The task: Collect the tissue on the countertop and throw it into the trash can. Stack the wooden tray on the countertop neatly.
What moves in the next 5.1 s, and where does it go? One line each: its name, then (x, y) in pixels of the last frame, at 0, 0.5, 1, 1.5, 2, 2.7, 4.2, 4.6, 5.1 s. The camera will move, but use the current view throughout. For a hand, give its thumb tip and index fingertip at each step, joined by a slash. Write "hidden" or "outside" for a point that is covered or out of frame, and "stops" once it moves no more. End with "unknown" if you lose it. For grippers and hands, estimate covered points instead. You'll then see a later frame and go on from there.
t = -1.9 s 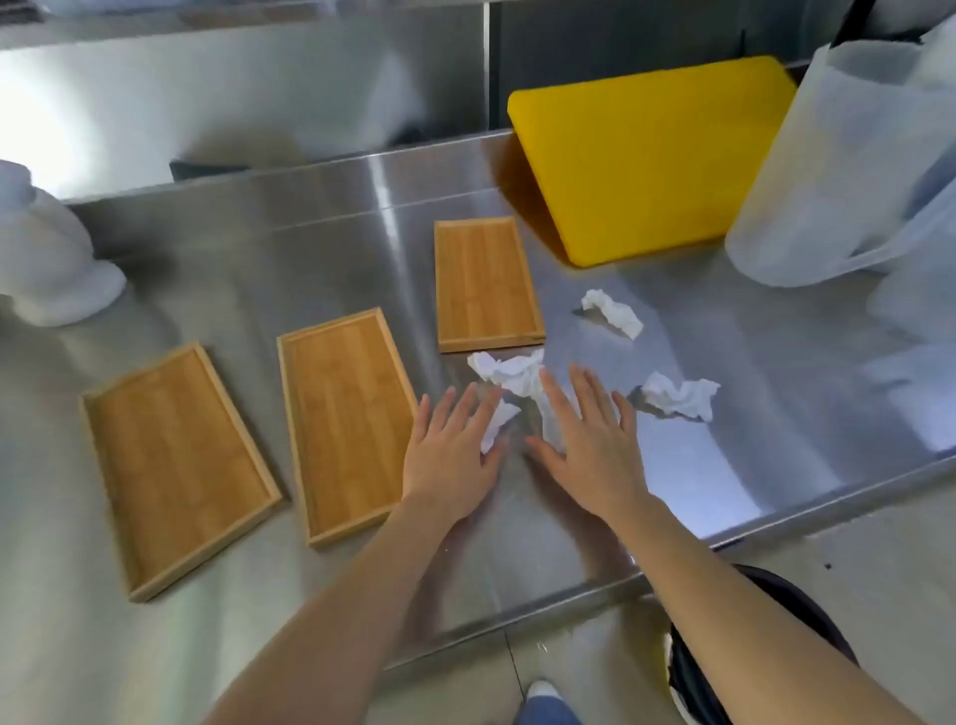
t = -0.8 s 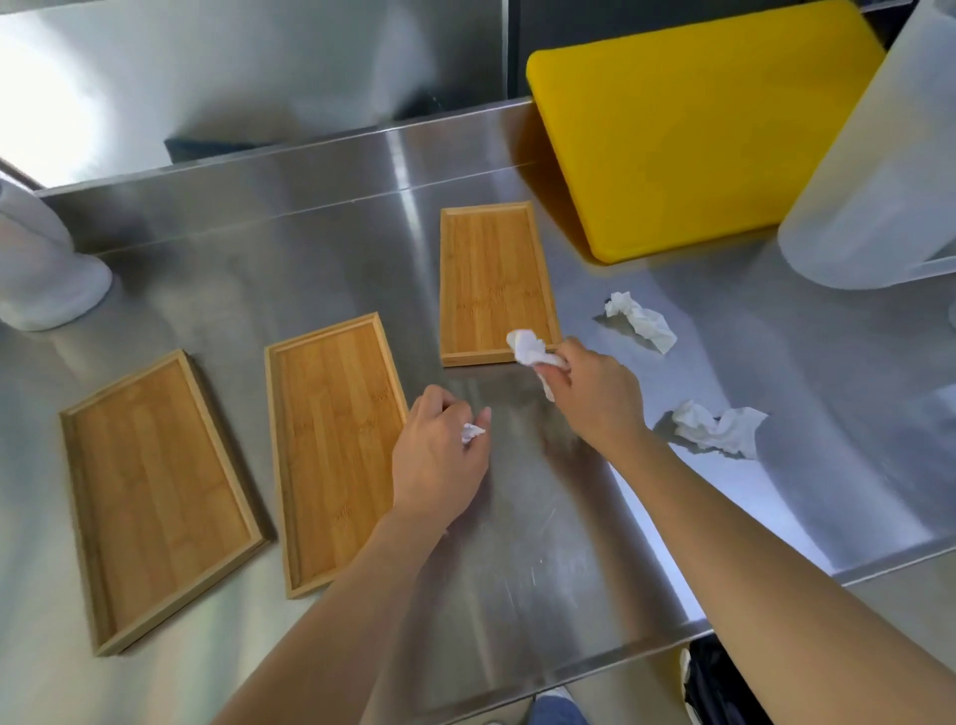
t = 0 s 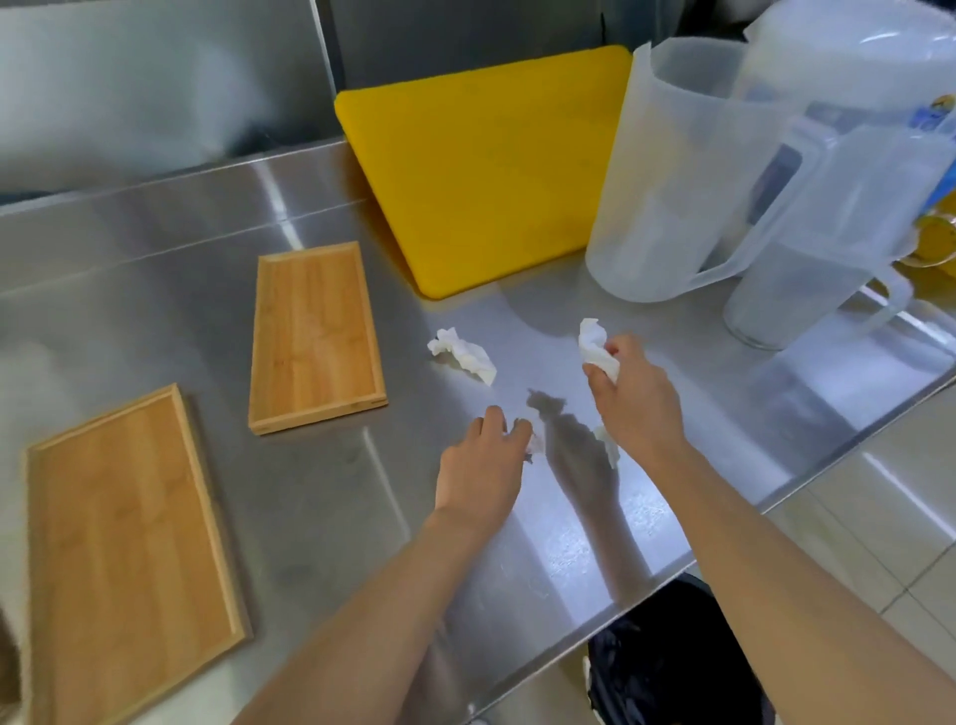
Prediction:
twisted white tissue: (463, 354) (454, 349) (565, 376) (910, 572) (849, 682) (680, 678) hidden hidden hidden
crumpled white tissue: (532, 444) (396, 427) (468, 422) (756, 527) (741, 603) hidden hidden hidden hidden
left hand: (502, 490)/(512, 456) (396, 416)/(377, 407) (476, 408)/(458, 404) (823, 552)/(783, 518) (775, 621)/(761, 607) (668, 682)/(672, 637) (409, 428)/(367, 351) (150, 455)/(95, 397) (114, 566)/(37, 536)
right hand: (590, 360)/(606, 352) (441, 363)/(466, 335) (565, 395)/(578, 393) (918, 598)/(917, 603) (863, 701)/(862, 710) (669, 684)/(703, 656) (496, 439)/(537, 330) (233, 469)/(251, 365) (142, 540)/(214, 458)

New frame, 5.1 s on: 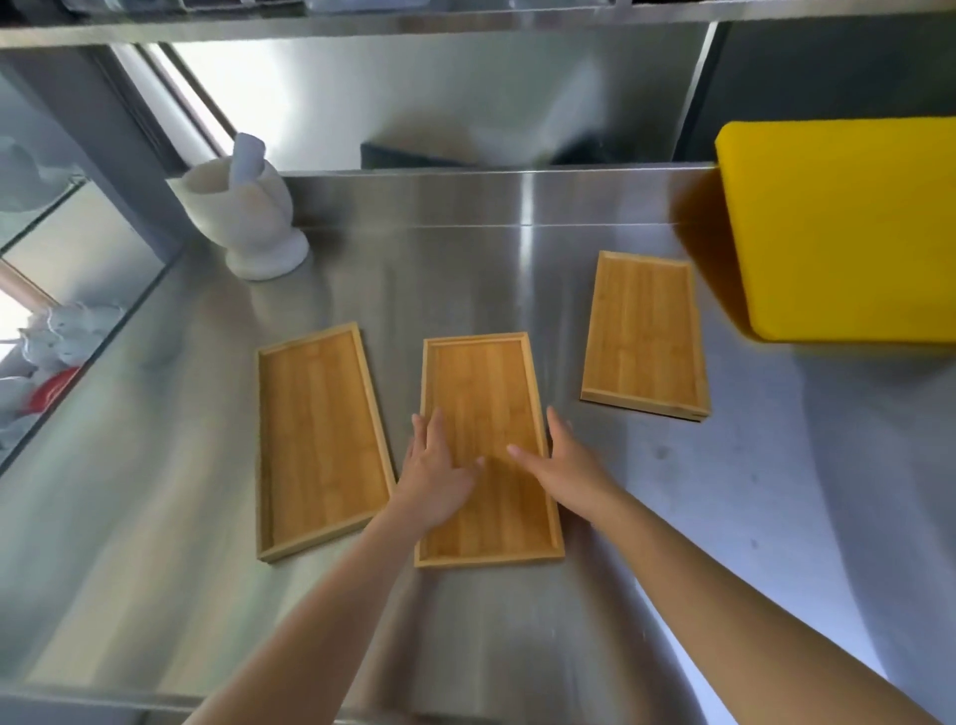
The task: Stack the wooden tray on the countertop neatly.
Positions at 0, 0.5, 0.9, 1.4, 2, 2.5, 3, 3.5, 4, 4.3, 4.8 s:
rectangular wooden tray: (485, 445) (498, 456) (562, 364) (667, 305) (651, 320) stops
rectangular wooden tray: (321, 438) (321, 438) (321, 438) (321, 438) (321, 438) (321, 438) (321, 438) (321, 438) (335, 431) (351, 419) (514, 303)
left hand: (481, 450)/(435, 405) (444, 432)/(442, 432) (512, 335)/(519, 328) (611, 288)/(627, 281) (603, 310)/(625, 291) (602, 304)/(612, 293) (563, 293)/(538, 284) (310, 409)/(287, 395) (275, 469)/(250, 430) (283, 460)/(285, 411) (451, 312)/(456, 290)
right hand: (506, 442)/(549, 402) (529, 428)/(543, 416) (618, 338)/(608, 346) (721, 291)/(702, 299) (702, 301)/(682, 297) (699, 306)/(688, 299) (655, 262)/(678, 238) (395, 396)/(423, 353) (338, 450)/(368, 399) (382, 437)/(409, 398) (559, 333)/(554, 312)

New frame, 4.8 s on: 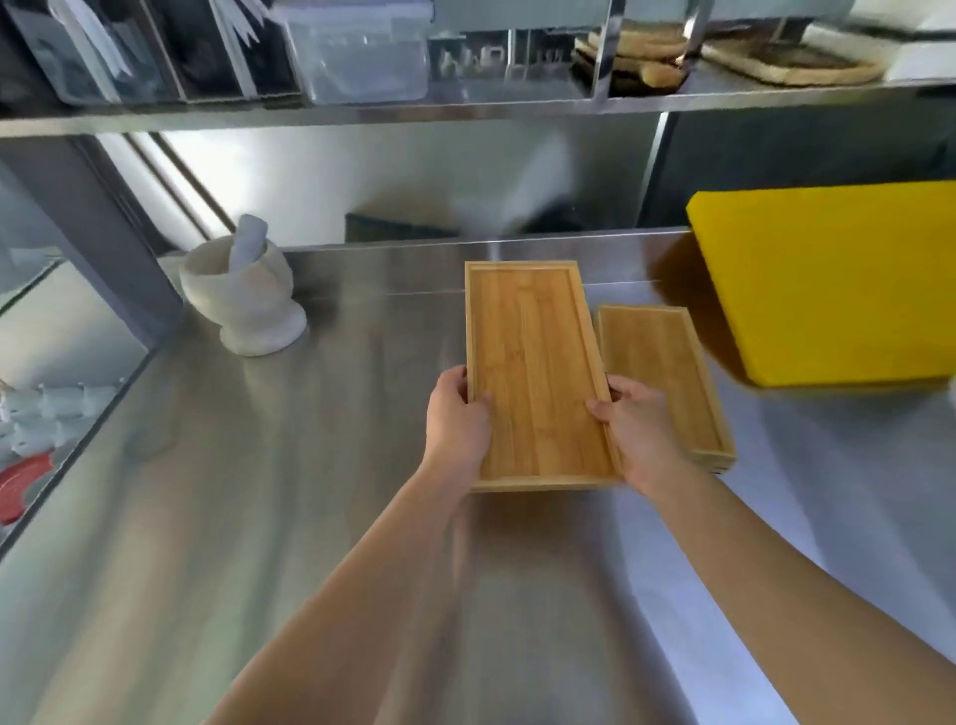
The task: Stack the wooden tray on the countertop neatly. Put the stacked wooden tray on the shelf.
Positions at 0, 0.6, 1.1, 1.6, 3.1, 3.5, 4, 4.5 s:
rectangular wooden tray: (665, 380) (665, 380) (665, 380) (662, 456) (618, 392) (606, 370) (553, 189) (534, 122)
rectangular wooden tray: (535, 371) (662, 356) (652, 368) (654, 370) (603, 313) (591, 292) (542, 94) (526, 70)
rectangular wooden tray: (713, 466) (713, 466) (713, 466) (668, 457) (631, 388) (619, 365) (571, 159) (540, 106)
left hand: (481, 387)/(483, 364) (608, 368)/(616, 373) (611, 379)/(619, 378) (626, 389)/(608, 394) (560, 312)/(557, 318) (544, 290)/(540, 295) (488, 89)/(489, 101) (500, 66)/(487, 81)
right hand: (589, 400)/(579, 379) (720, 368)/(697, 359) (710, 384)/(692, 373) (694, 382)/(703, 398) (677, 330)/(664, 322) (662, 309)/(651, 298) (622, 113)/(610, 93) (578, 72)/(564, 70)

